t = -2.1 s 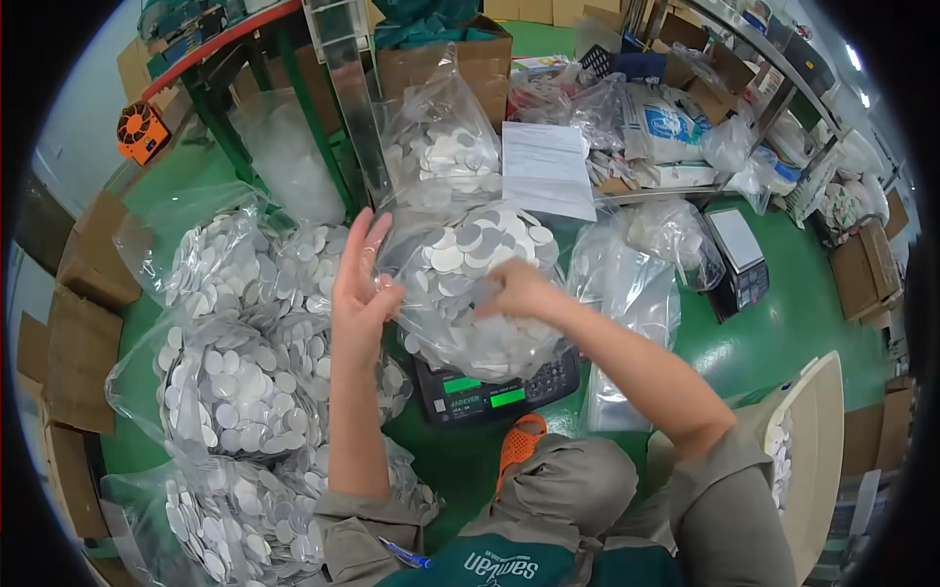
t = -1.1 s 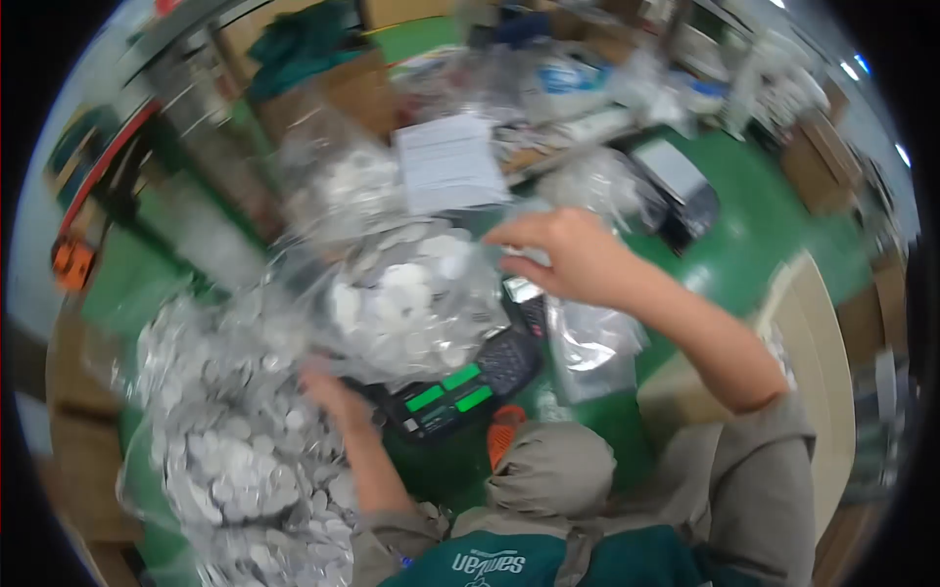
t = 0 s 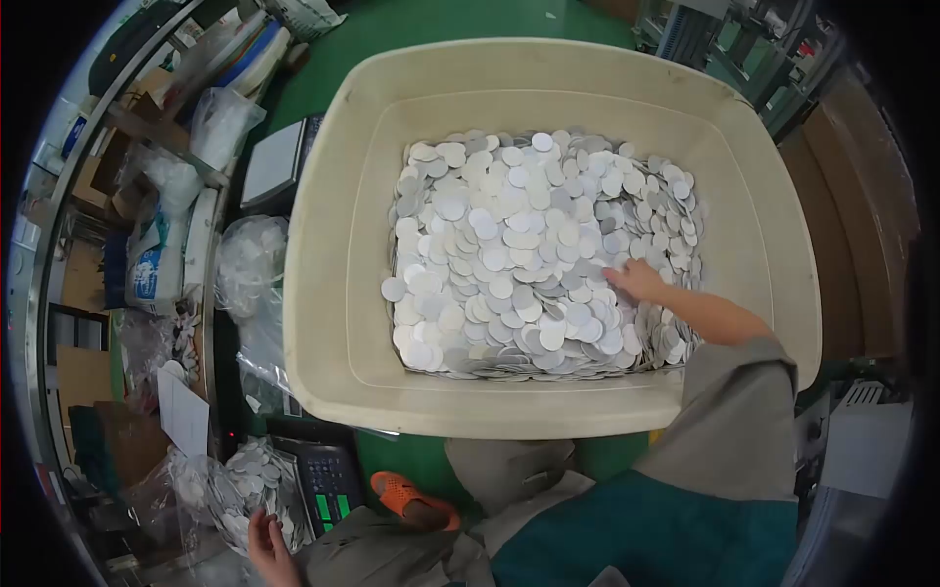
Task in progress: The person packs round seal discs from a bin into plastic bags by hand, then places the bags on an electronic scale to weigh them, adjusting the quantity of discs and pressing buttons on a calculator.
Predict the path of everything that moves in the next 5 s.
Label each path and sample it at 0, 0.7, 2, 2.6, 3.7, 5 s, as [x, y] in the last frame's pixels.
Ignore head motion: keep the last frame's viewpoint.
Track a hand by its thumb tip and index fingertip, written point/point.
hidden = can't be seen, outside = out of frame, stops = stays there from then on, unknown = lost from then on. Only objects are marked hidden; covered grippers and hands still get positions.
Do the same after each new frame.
clear plastic bag of seal discs: [250, 496] [250, 496] [250, 496] [250, 496] [250, 496] [263, 512]
handful of white seal discs: hidden [586, 324] [600, 330] [535, 200] [397, 160] [220, 515]
left hand: [267, 524]/[259, 511] [276, 514]/[266, 500] [288, 523]/[277, 507] [310, 516]/[294, 498] [275, 577]/[267, 572] outside
right hand: [603, 273]/[623, 278] [569, 313]/[570, 311] [583, 322]/[568, 304] [534, 166]/[522, 172] [395, 111]/[372, 115] [229, 522]/[225, 489]

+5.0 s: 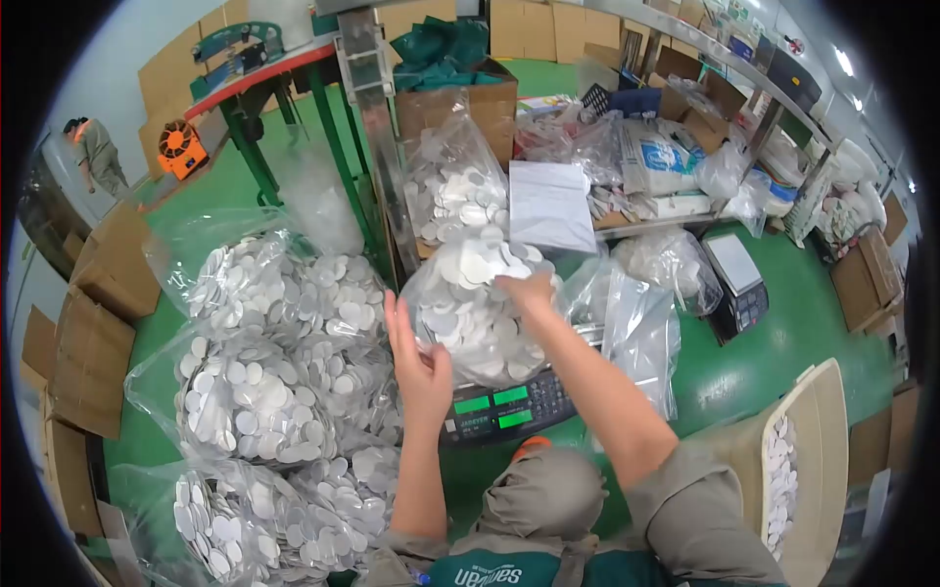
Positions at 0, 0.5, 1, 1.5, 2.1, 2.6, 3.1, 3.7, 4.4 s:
clear plastic bag of seal discs: [479, 316] [480, 312] [494, 306] stops
handful of white seal discs: [488, 264] [485, 241] hidden hidden hidden hidden hidden hidden hidden
large handful of white seal discs: hidden hidden hidden hidden [756, 492] [765, 476] [778, 472] [819, 501] [847, 477]
left hand: [435, 348]/[404, 297] [428, 346]/[383, 289] [426, 331]/[398, 289] [644, 434]/[661, 414] [654, 438]/[654, 417] [656, 438]/[650, 417] [679, 447]/[672, 426] [685, 463]/[692, 443] [471, 282]/[445, 249]
right hand: [492, 284]/[525, 276] [469, 296]/[457, 280] [539, 235]/[523, 190] [837, 395]/[832, 390] [756, 506]/[745, 527] [774, 483]/[768, 480] [781, 472]/[778, 471] [815, 515]/[826, 504] [848, 499]/[842, 493]

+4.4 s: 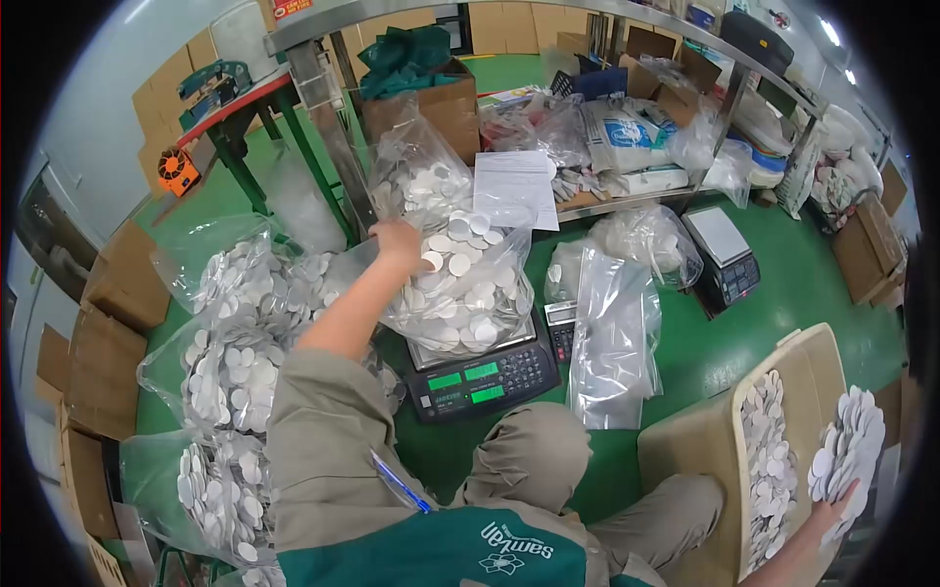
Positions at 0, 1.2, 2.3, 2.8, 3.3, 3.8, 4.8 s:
clear plastic bag of seal discs: [461, 291] [440, 289] [452, 279] [450, 278] [453, 270] [455, 287] [457, 278]
large handful of white seal discs: [848, 452] [436, 237] [463, 242] [452, 240] [452, 246] hidden hidden
left hand: [424, 263]/[401, 236] [394, 161]/[393, 162] [477, 174]/[466, 183] [445, 318]/[441, 306] [427, 300]/[411, 270] [381, 218]/[380, 222] [430, 341]/[422, 339]
right hand: [850, 476]/[844, 470] [442, 230]/[452, 233] [458, 232]/[466, 241] [467, 221]/[471, 230] [486, 260]/[501, 258] [449, 275]/[428, 259] [540, 215]/[549, 190]

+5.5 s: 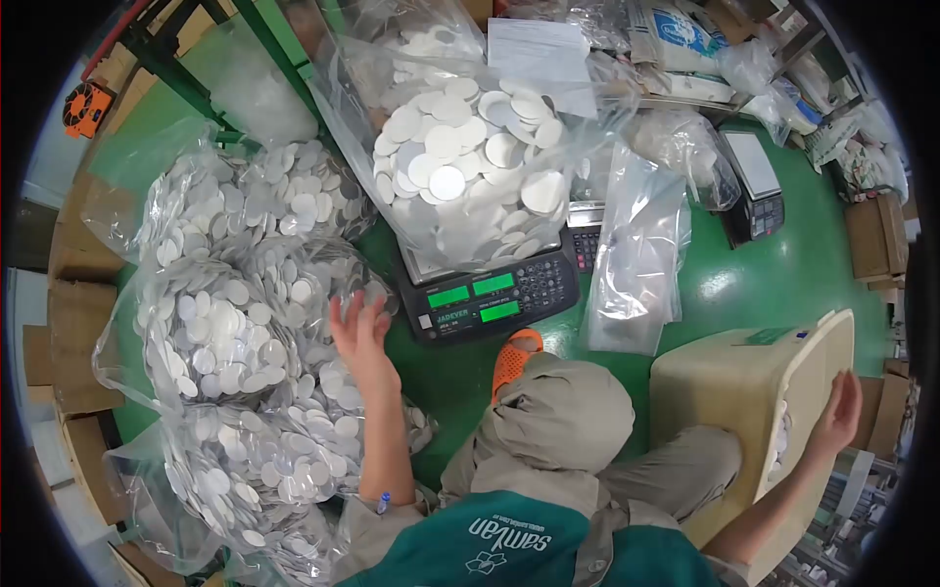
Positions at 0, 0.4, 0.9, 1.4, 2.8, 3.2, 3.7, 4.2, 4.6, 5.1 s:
small stack of white seal discs: hidden hidden hidden hidden hidden hidden [798, 421] [777, 120] [458, 117] [483, 80]
left hand: [370, 309]/[340, 296] [409, 339]/[385, 317] [441, 352]/[434, 335] [469, 362]/[468, 350] [501, 388]/[502, 379] [516, 388]/[516, 379] [493, 392]/[493, 382] [587, 474]/[590, 406] [551, 472]/[545, 404] [538, 468]/[530, 399]
right hand: [833, 382]/[843, 368] [733, 423]/[743, 416] [724, 419]/[734, 412] [728, 406]/[738, 399] [807, 348]/[809, 347] [738, 404]/[740, 408] [809, 413]/[804, 416] [818, 150]/[795, 137] [466, 111]/[495, 119] [498, 78]/[523, 93]

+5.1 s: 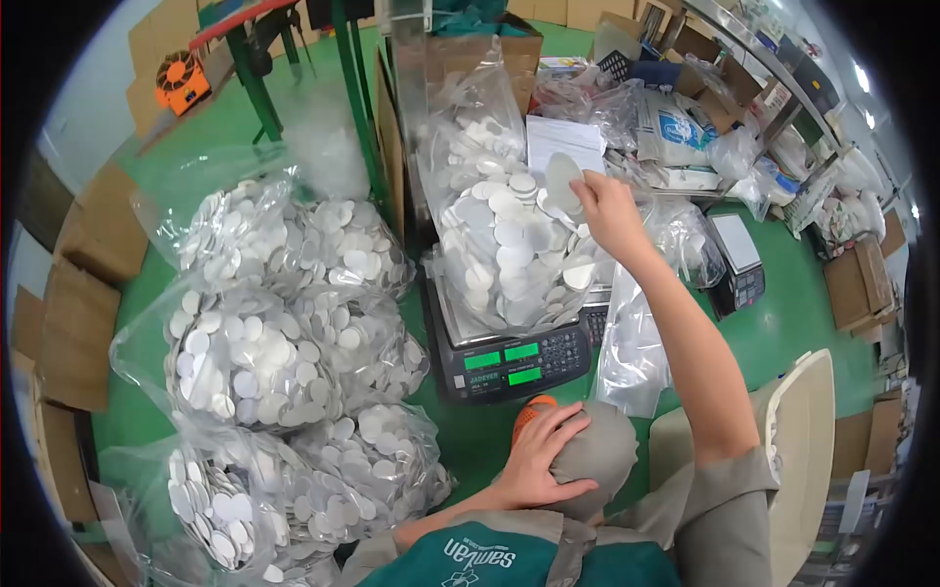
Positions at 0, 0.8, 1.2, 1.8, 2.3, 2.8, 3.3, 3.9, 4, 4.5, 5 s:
small stack of white seal discs: [562, 182] [579, 154] [600, 164] [630, 154] [636, 145] [579, 173] [565, 205] [590, 192] [593, 190] [588, 193] [585, 192]
left hand: [592, 479]/[588, 418] [510, 473]/[493, 441] [473, 505]/[486, 514] [473, 524]/[480, 528] [587, 514]/[525, 478] unknown
right hand: [575, 183]/[587, 195] [593, 159]/[583, 164] [613, 177]/[608, 174] [650, 166]/[641, 150] [651, 164]/[645, 149] [597, 181]/[590, 173] [582, 197]/[576, 192] [607, 182]/[611, 181] [609, 182]/[613, 179] [604, 186]/[607, 183] [601, 185]/[604, 181]

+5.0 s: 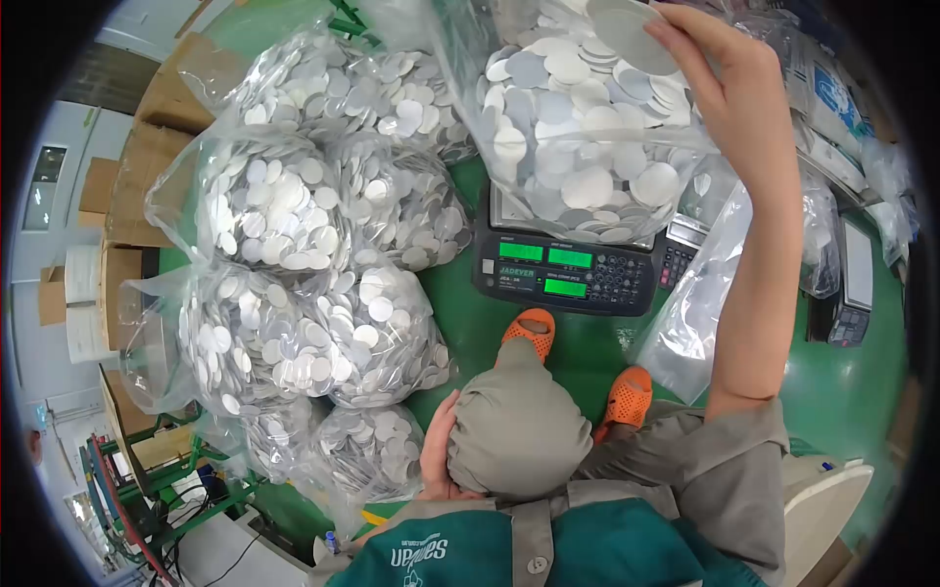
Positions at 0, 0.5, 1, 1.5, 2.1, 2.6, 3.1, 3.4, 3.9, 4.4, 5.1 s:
empty clear plastic bags: [693, 301] [693, 301] [693, 301] [725, 285] [748, 284] stops
left hand: [485, 498]/[448, 408] [483, 487]/[448, 407] [480, 484]/[445, 408] [496, 460]/[448, 413] [493, 471]/[453, 402] [490, 482]/[454, 398] [506, 481]/[469, 395] [515, 480]/[477, 395] [503, 479]/[466, 394] stops
right hand: [663, 26]/[675, 27] [661, 28]/[672, 31] [756, 26]/[747, 8] [658, 334]/[663, 314] [710, 323]/[711, 325] [692, 344]/[697, 332] [816, 191]/[826, 179] [818, 46]/[812, 36] [783, 53]/[786, 41] [805, 70]/[806, 58] [806, 75]/[805, 62]

